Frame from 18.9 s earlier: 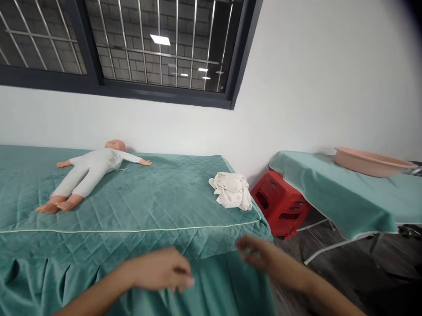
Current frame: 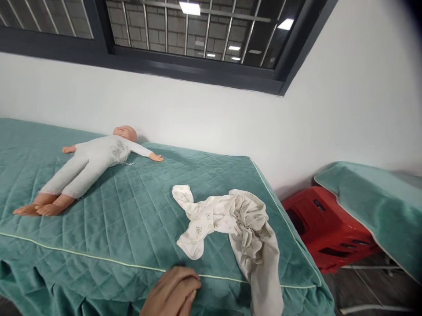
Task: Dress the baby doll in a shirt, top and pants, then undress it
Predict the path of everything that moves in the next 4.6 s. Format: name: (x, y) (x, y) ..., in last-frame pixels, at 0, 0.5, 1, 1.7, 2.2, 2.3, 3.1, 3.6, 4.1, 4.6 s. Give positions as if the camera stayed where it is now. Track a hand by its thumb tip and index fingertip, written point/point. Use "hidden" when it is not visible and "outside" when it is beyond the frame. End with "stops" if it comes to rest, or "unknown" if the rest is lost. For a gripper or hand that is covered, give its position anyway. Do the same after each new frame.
white baby shirt: (226, 221) (228, 224) (219, 213) (173, 186) (174, 186) (179, 191) (179, 190) (185, 196) (139, 215) (140, 225)
white patterned baby pants: (251, 228) (240, 226) (225, 224) (208, 209) (249, 212) (266, 218) (269, 225) (288, 254) stops
right hand: (238, 243)/(221, 243) (228, 201)/(221, 193) (213, 177)/(224, 179) (189, 240)/(181, 218) (274, 224)/(273, 219) (280, 228)/(280, 223) (269, 218)/(269, 223) (215, 198)/(209, 180) (139, 172)/(159, 183) (154, 169)/(173, 187)

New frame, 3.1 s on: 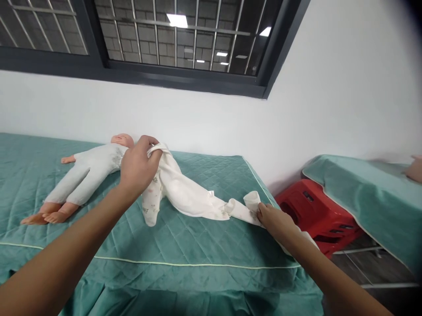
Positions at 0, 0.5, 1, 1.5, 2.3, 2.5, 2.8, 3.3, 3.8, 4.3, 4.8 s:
white baby shirt: (178, 187) (185, 190) (153, 202) (157, 207) (138, 177) (133, 185) (151, 195) (158, 188) (190, 211) (184, 207) (185, 210)
white patterned baby pants: (260, 215) (274, 233) stops
left hand: (157, 149)/(157, 144) (176, 154)/(173, 146) (113, 137)/(128, 136) (128, 142)/(135, 152) (88, 134)/(115, 119) (89, 132)/(114, 121) (109, 148)/(131, 141) (114, 151)/(130, 145) (138, 177)/(127, 182) (172, 195)/(171, 194) (174, 186)/(170, 177)
right hand: (260, 208)/(261, 213) (209, 191)/(203, 176) (148, 169)/(162, 178) (160, 164)/(174, 179) (150, 170)/(168, 179) (152, 154)/(168, 170) (168, 159)/(183, 174) (213, 164)/(204, 162) (240, 177)/(236, 173) (190, 199)/(187, 191) (191, 190)/(197, 184)

